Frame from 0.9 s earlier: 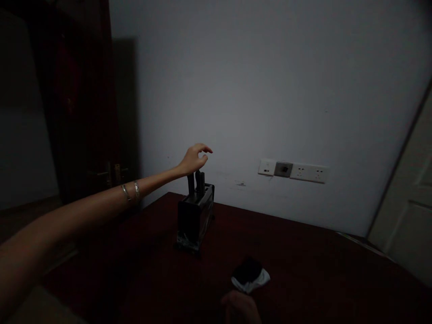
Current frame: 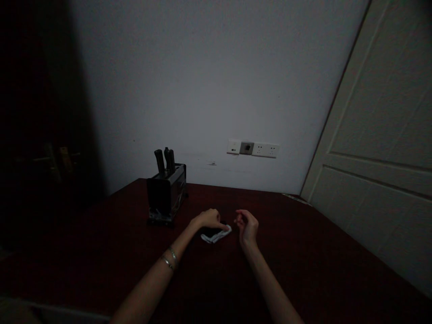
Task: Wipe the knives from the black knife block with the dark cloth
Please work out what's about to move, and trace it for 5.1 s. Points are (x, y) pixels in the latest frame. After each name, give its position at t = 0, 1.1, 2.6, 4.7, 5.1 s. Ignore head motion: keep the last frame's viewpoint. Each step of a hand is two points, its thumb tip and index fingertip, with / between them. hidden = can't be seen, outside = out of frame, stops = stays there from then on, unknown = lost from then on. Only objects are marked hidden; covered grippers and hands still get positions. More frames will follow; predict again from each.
dark cloth with white underside: (215, 234) (214, 213) (296, 231) hidden hidden
right hand: (242, 212)/(238, 213) (222, 219)/(224, 217) (312, 230)/(312, 226) (176, 176)/(180, 173) (177, 176)/(182, 174)

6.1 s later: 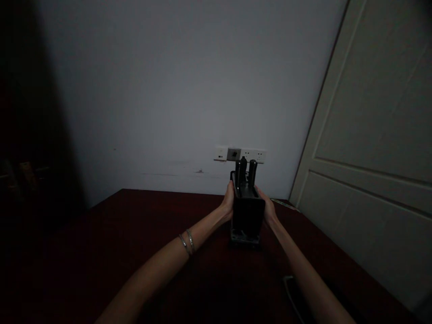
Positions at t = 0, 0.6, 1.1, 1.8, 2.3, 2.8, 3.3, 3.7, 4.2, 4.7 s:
black knife block: (246, 214) (288, 225) (295, 226) stops
left hand: (234, 181)/(248, 187) (273, 191)/(290, 198) unknown
right hand: (256, 190)/(253, 186) (299, 202)/(292, 197) (309, 208)/(302, 201) (324, 209)/(320, 204) (270, 202)/(264, 198) (220, 232)/(224, 224) (220, 233)/(224, 225) unknown

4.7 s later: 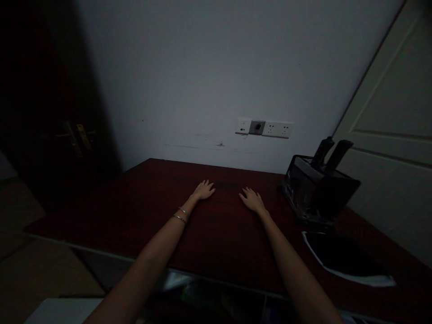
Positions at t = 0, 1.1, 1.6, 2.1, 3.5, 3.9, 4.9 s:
black knife block: (319, 193) (319, 193) (319, 193) (322, 189) (235, 169) (185, 167) (169, 173)
left hand: (216, 190)/(214, 185) (222, 186)/(216, 183) (282, 170)/(273, 168) (310, 172)/(303, 168) unknown

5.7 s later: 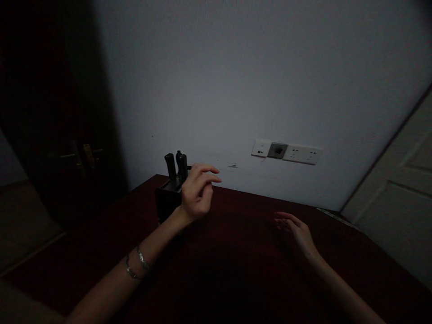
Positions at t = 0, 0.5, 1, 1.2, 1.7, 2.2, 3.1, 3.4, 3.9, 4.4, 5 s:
dark cloth with white underside: outside outside outside outside (330, 302) (185, 268) (163, 271) (166, 273) stops
left hand: (210, 184)/(221, 184) outside outside outside (285, 293)/(297, 296) (155, 265)/(174, 265) (141, 281)/(149, 266) (148, 243)/(150, 245) (171, 173)/(173, 166) (175, 168)/(175, 168) (171, 145)/(172, 144)

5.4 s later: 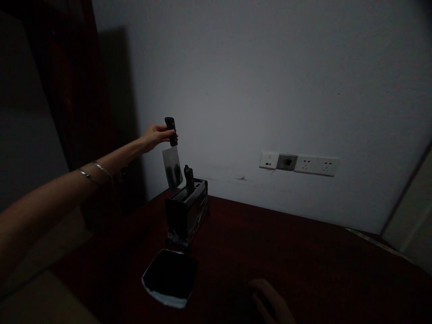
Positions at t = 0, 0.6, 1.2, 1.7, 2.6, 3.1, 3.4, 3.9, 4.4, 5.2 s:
dark cloth with white underside: (169, 278) (169, 278) (169, 278) (169, 278) (169, 278) (169, 278) (169, 278) (183, 282) (250, 198) (283, 250)
cleaver with black handle: (172, 157) (177, 145) (275, 223) (289, 229) (278, 230) (278, 232) (276, 243) (275, 252) (269, 251) (276, 245)
left hand: (174, 132)/(175, 133) (185, 96)/(187, 99) (291, 211)/(287, 203) (295, 236)/(298, 228) (279, 276)/(298, 275) (223, 285)/(239, 278) (171, 258)/(169, 257) (183, 259)/(177, 262) (246, 189)/(243, 192) (281, 253)/(289, 234)
right hand: (257, 298)/(250, 286) (283, 258)/(271, 256) (311, 242)/(291, 258) (294, 230)/(283, 236) (285, 238)/(276, 249) (286, 245)/(282, 257) (285, 258)/(281, 268) (288, 268)/(284, 276) (288, 271)/(281, 282) (295, 271)/(288, 281)

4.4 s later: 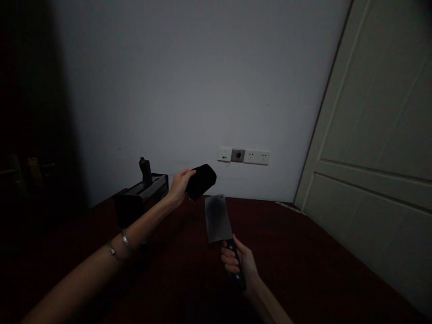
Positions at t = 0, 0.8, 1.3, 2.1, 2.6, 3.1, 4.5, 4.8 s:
dark cloth with white underside: (201, 181) (228, 220) (236, 221) (234, 219) (235, 219) (234, 214) (240, 213) (242, 216)
cleaver with black handle: (219, 225) (225, 219) (226, 218) (226, 220) (227, 219) (225, 219) (224, 206) (223, 204)
left hand: (198, 174)/(197, 178) (228, 224)/(234, 209) (234, 228)/(235, 208) (236, 223)/(232, 205) (237, 224)/(233, 205) (237, 218)/(232, 200) (239, 235)/(246, 210) (241, 236)/(249, 217)
right hand: (232, 236)/(227, 246) (236, 234)/(231, 243) (238, 235)/(233, 244) (237, 236)/(233, 246) (238, 236)/(234, 246) (237, 235)/(233, 247) (240, 235)/(234, 248) (240, 235)/(236, 249)

